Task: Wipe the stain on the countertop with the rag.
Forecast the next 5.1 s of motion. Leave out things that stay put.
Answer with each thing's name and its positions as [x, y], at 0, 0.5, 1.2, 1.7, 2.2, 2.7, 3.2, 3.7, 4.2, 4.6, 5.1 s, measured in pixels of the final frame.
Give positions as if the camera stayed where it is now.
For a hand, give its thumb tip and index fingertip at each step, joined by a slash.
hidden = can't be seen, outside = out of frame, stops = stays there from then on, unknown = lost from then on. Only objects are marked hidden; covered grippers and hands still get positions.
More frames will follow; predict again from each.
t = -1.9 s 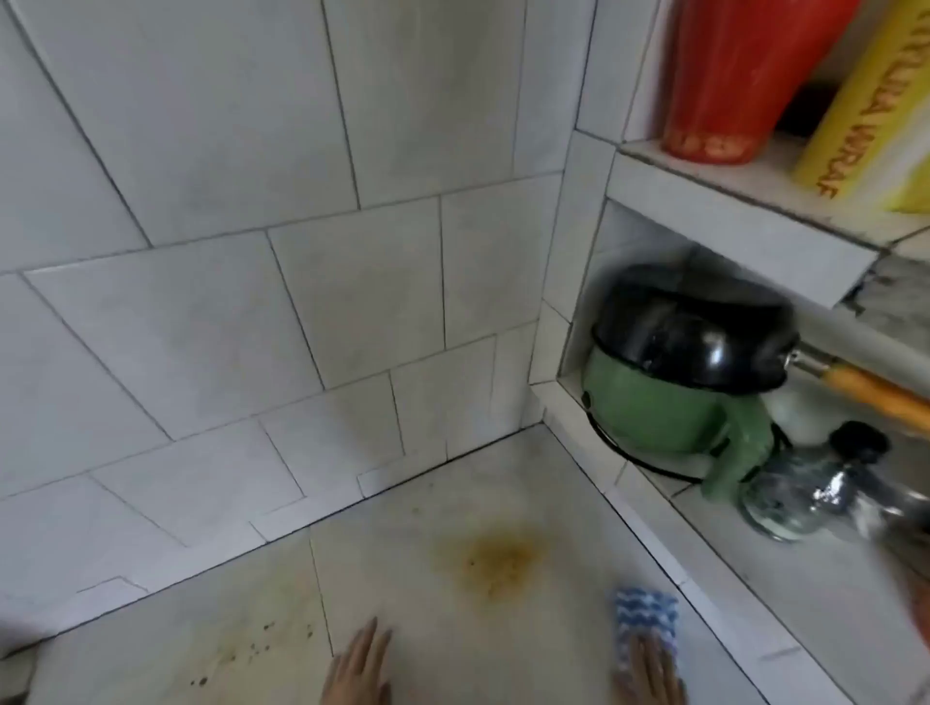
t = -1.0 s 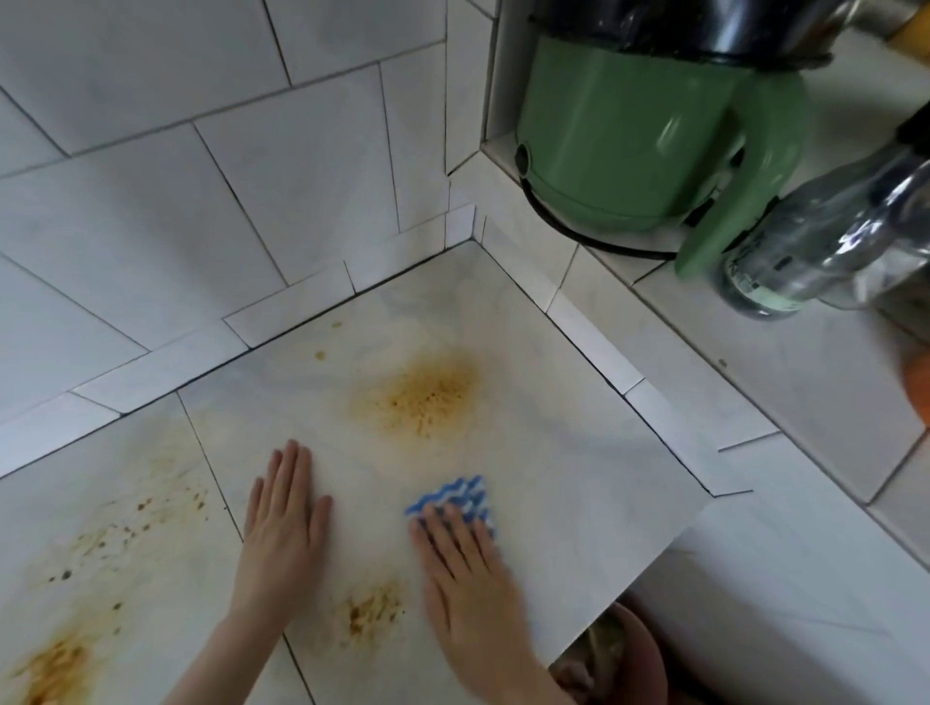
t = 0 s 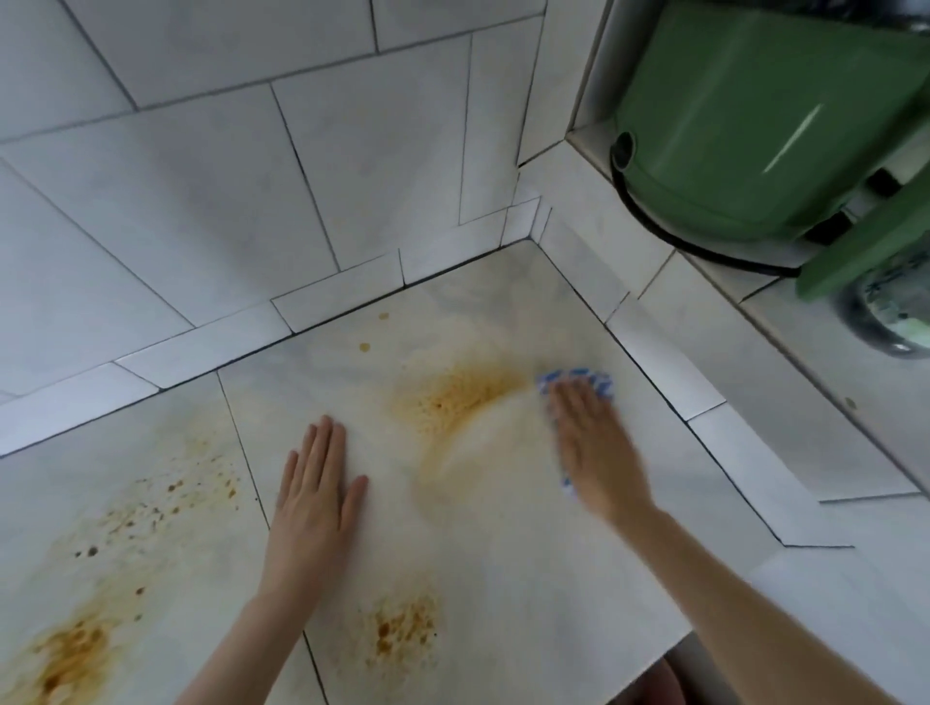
blue and white striped rag: [577, 395] [431, 411] [361, 351] [365, 336] [512, 389] [579, 450] [493, 585] outside [446, 499] [405, 519] [266, 671]
left hand: [364, 476]/[337, 422] [359, 474]/[335, 424] [359, 471]/[334, 424] [350, 489]/[328, 441] [337, 533]/[321, 482] [291, 610]/[304, 541] [275, 655]/[291, 572] [271, 664]/[282, 587] [245, 665]/[255, 584] [241, 658]/[251, 589] [148, 682]/[189, 629]
right hand: [559, 439]/[557, 388] [434, 456]/[406, 420] [361, 393]/[341, 369] [359, 375]/[348, 348] [487, 435]/[487, 388] [560, 500]/[560, 445] [479, 646]/[467, 579] outside [412, 546]/[421, 486] [395, 572]/[382, 520] outside/[227, 685]

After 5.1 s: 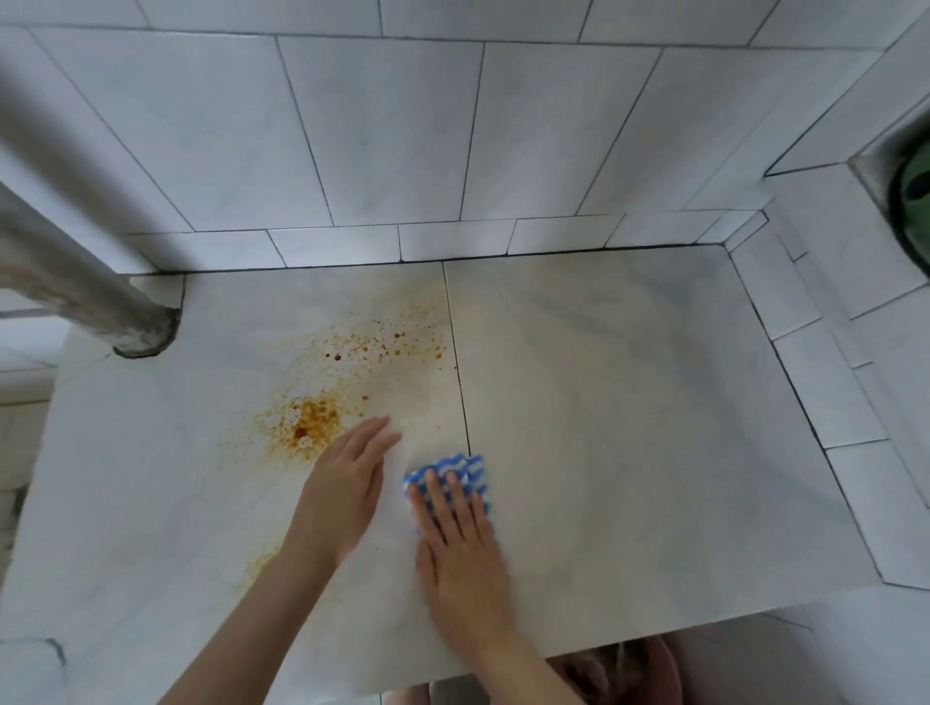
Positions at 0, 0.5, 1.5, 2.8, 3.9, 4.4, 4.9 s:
blue and white striped rag: [448, 487] [478, 410] [312, 401] [450, 277] [282, 285] [320, 356] [300, 394]
left hand: [380, 455]/[396, 437] [234, 496]/[245, 458] [198, 499]/[169, 466] [199, 454]/[180, 423] [197, 455]/[179, 420] [197, 470]/[182, 438] [163, 511]/[156, 477]
right hand: [425, 534]/[418, 485] [454, 436]/[459, 393] [292, 441]/[287, 400] [412, 288]/[436, 258] [268, 314]/[255, 278] [323, 386]/[315, 370] [285, 440]/[279, 406]

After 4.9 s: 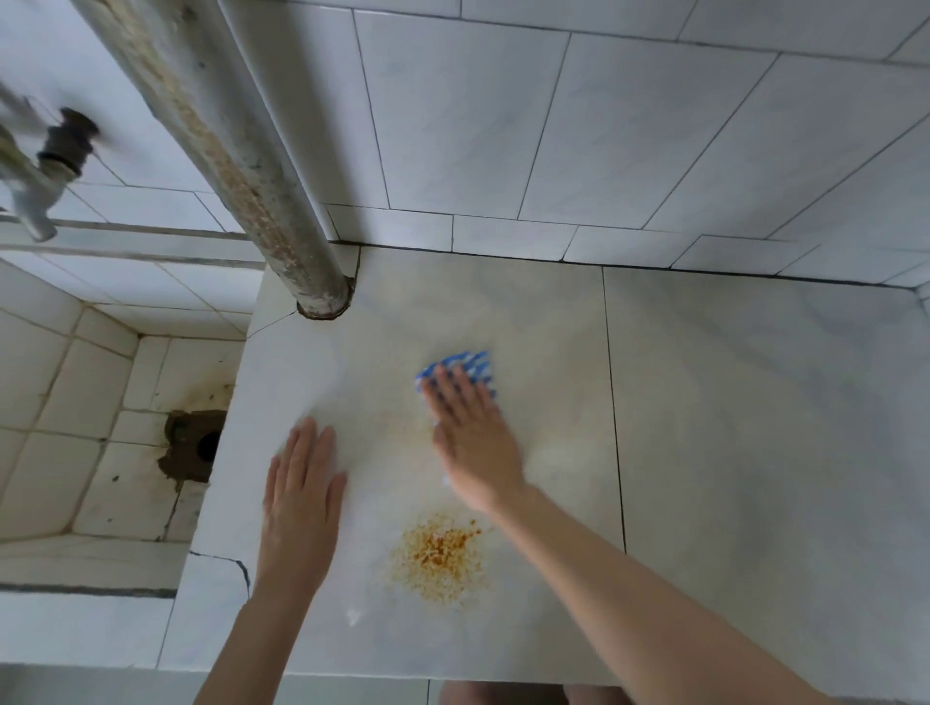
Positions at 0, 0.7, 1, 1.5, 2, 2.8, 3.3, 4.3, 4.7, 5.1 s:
blue and white striped rag: [458, 379] [562, 458] [385, 525] [574, 556] [357, 558] [232, 516] [344, 545] [264, 611] [257, 614] [229, 611]
left hand: [342, 468]/[327, 433] [310, 517]/[295, 469] [287, 560]/[279, 512] [274, 582]/[266, 526] [261, 585]/[259, 534] [157, 633]/[129, 585] [152, 638]/[120, 590] [296, 704]/[285, 661] [269, 677]/[277, 674] [269, 660]/[239, 624]
right hand: [443, 421]/[434, 386] [539, 486]/[540, 439] [365, 588]/[356, 528] [545, 591]/[562, 538] [347, 626]/[327, 567] [228, 570]/[208, 530] [343, 590]/[321, 547] [331, 684]/[299, 651] [310, 650]/[310, 649] [274, 605]/[285, 591]

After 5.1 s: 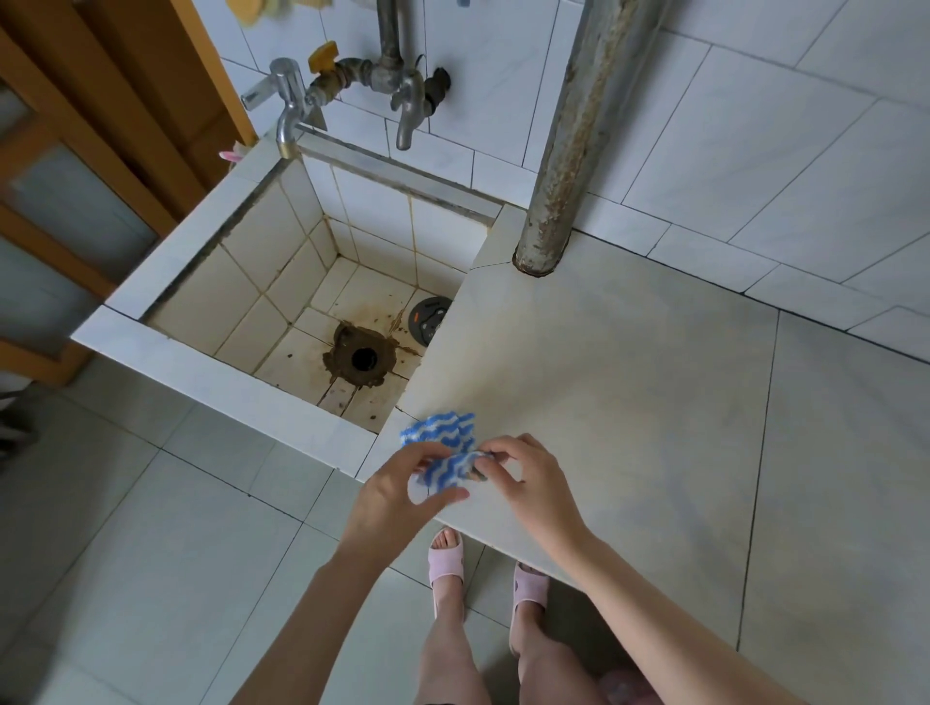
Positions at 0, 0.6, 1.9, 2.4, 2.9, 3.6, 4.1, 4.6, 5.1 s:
blue and white striped rag: [442, 448] [446, 446] [400, 469] [488, 311] [394, 480] [494, 300] [459, 345] [485, 274] [481, 469]
left hand: [464, 494]/[451, 459] [434, 411]/[440, 402] [355, 448]/[322, 413] [354, 444]/[324, 410] [341, 449]/[324, 416] [361, 442]/[319, 409] [393, 430]/[363, 392] [421, 432]/[415, 391] [413, 429]/[405, 393]
right hand: [476, 456]/[477, 454] [473, 395]/[471, 397] [402, 472]/[382, 434] [470, 316]/[473, 289] [384, 516]/[363, 470] [476, 306]/[478, 279] [453, 359]/[441, 332] [480, 279]/[478, 250] [479, 493]/[456, 458]

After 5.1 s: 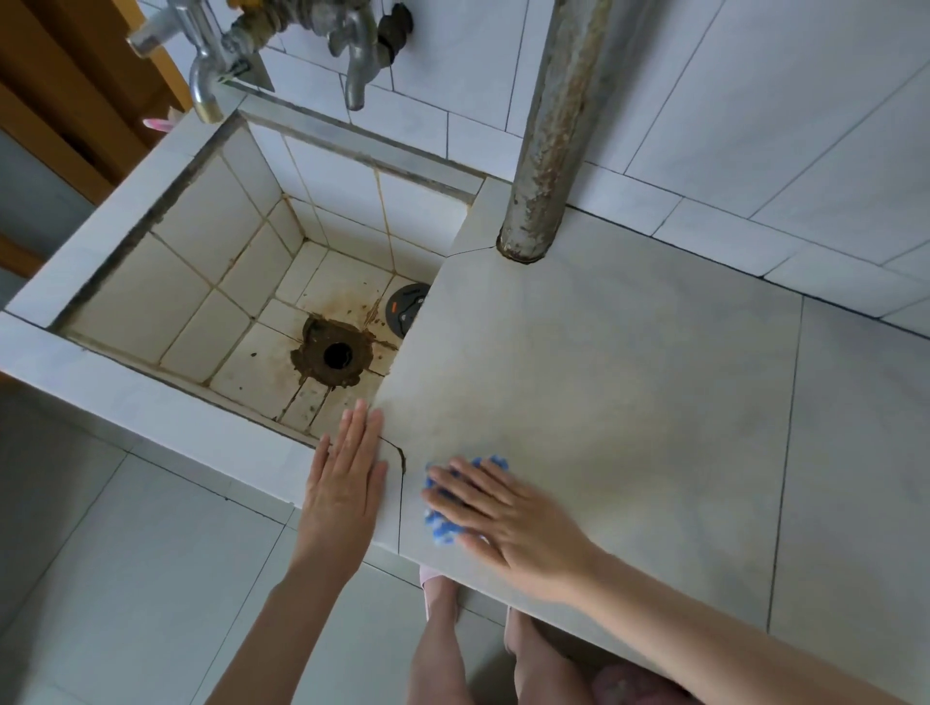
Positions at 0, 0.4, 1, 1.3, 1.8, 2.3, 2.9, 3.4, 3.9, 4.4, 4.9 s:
blue and white striped rag: [462, 497] [568, 293] [457, 500] [511, 312] [490, 507] [577, 410] [700, 413] [534, 541] [630, 576] [483, 571] [755, 668]
left hand: [379, 455]/[371, 409] [381, 458]/[374, 407] [386, 456]/[380, 411] [386, 457]/[384, 409] [411, 465]/[383, 411] [448, 443]/[434, 389] [449, 460]/[439, 407] [451, 472]/[439, 418] [448, 488]/[441, 430] [420, 491]/[413, 436] [502, 505]/[483, 441]
right hand: [459, 527]/[432, 484] [553, 299]/[554, 264] [456, 526]/[431, 488] [497, 322]/[492, 290] [485, 538]/[462, 492] [559, 422]/[559, 389] [684, 423]/[683, 390] [520, 563]/[511, 510] [608, 593]/[603, 546] [455, 594]/[466, 532] [721, 676]/[744, 625]

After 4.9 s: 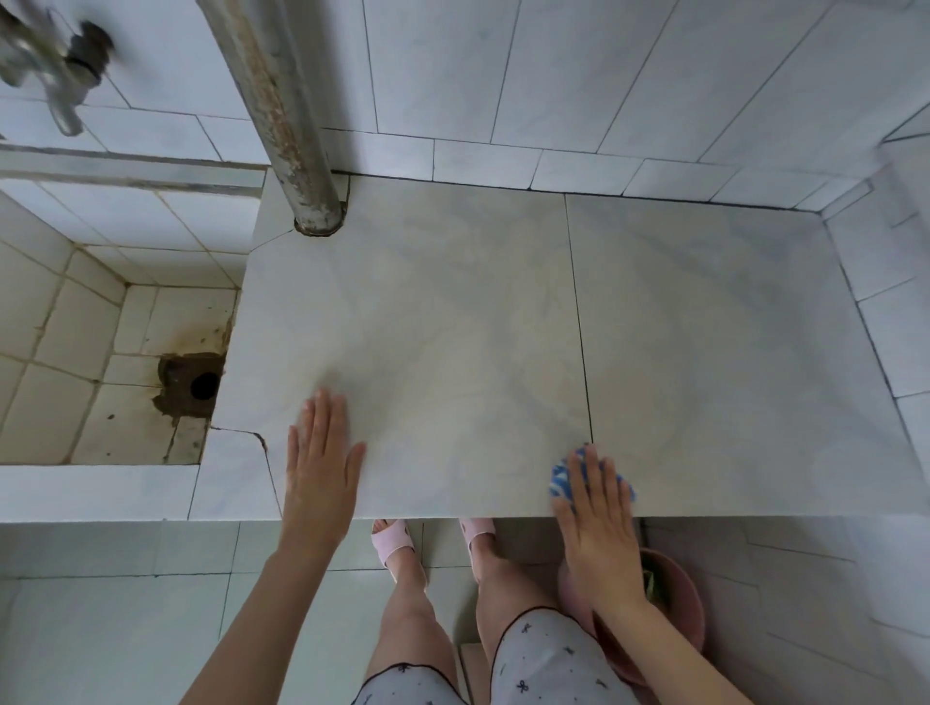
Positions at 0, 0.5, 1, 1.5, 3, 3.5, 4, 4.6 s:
blue and white striped rag: [589, 480] [431, 432] [551, 292] [440, 309] [384, 231] [372, 185] [557, 204] [404, 318]
left hand: [359, 440]/[332, 397] [350, 414]/[326, 373] [353, 386]/[326, 347] [344, 363]/[317, 327] [344, 339]/[320, 307] [346, 338]/[321, 303] [345, 341]/[320, 308] [355, 363]/[330, 334]
right hand: [566, 496]/[578, 455] [409, 442]/[411, 411] [529, 302]/[539, 277] [437, 324]/[425, 303] [389, 252]/[377, 232] [367, 206]/[360, 177] [544, 222]/[552, 195] [401, 345]/[389, 325]

